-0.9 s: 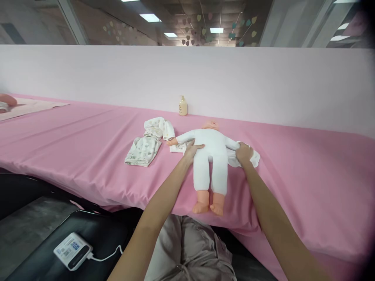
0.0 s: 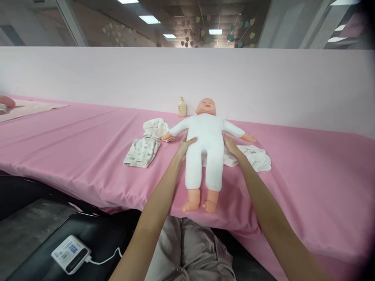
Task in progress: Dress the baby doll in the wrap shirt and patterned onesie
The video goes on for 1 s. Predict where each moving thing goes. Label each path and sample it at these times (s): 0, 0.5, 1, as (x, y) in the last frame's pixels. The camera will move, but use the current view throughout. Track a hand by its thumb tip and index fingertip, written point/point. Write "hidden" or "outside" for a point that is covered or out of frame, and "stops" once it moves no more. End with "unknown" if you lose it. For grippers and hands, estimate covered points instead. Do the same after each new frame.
baby doll with white body: (206, 134) (206, 128) (193, 126)
left hand: (198, 139)/(194, 129) (191, 135)/(187, 125) unknown
right hand: (224, 133)/(217, 138) (215, 133)/(211, 133) (200, 128)/(199, 130)

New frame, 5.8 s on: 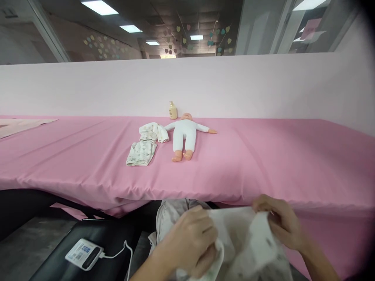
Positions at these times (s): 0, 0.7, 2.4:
white baby top with green print: (243, 242) (207, 234) (199, 230)
left hand: (223, 252)/(208, 253) (196, 186)/(194, 180) (185, 204)/(185, 198)
right hand: (264, 218)/(256, 215) (216, 176)/(214, 178) (224, 224)/(222, 226)

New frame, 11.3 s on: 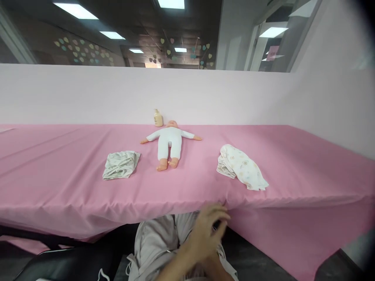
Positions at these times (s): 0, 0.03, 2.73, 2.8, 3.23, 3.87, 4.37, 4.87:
white wrap shirt with pastel print: (243, 165) (243, 165) (243, 165) (243, 165) (241, 165) (218, 168) (181, 166) (192, 213)
left hand: (222, 219)/(228, 216) (217, 209)/(222, 206) unknown
right hand: (195, 242)/(193, 245) (195, 242)/(193, 245) (226, 177)/(227, 170) (226, 177)/(227, 170) (234, 176)/(234, 173) (229, 134)/(224, 133) (202, 164)/(199, 157) (187, 180)/(178, 176)

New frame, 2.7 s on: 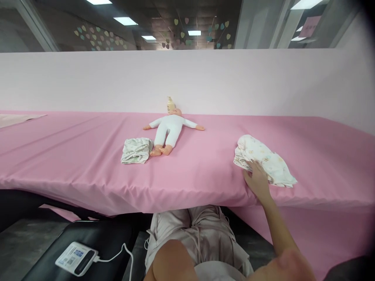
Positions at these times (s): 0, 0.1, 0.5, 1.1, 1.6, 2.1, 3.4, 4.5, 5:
white wrap shirt with pastel print: (265, 158) (265, 158) (263, 157) (246, 155) (198, 152) (228, 203) (253, 268) (233, 268) (208, 173)
right hand: (245, 169)/(245, 161) (245, 169)/(246, 162) (253, 168)/(254, 165) (269, 113)/(258, 114) (222, 152)/(218, 144) (215, 166)/(204, 160) unknown

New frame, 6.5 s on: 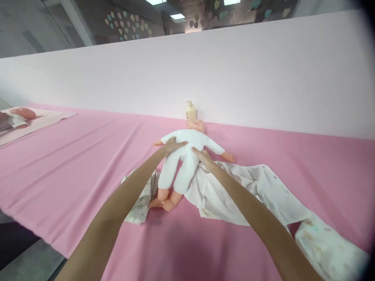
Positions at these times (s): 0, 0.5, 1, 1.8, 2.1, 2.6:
baby doll with white body: (186, 145) (234, 161) (248, 194) (241, 183) (245, 183) (243, 187)
white wrap shirt with pastel print: (229, 194) (229, 194) (229, 194) (202, 196) (201, 192) (199, 186)
left hand: (187, 143)/(179, 138) (230, 179)/(207, 141) (249, 217)/(226, 181) (201, 165)/(201, 164) unknown

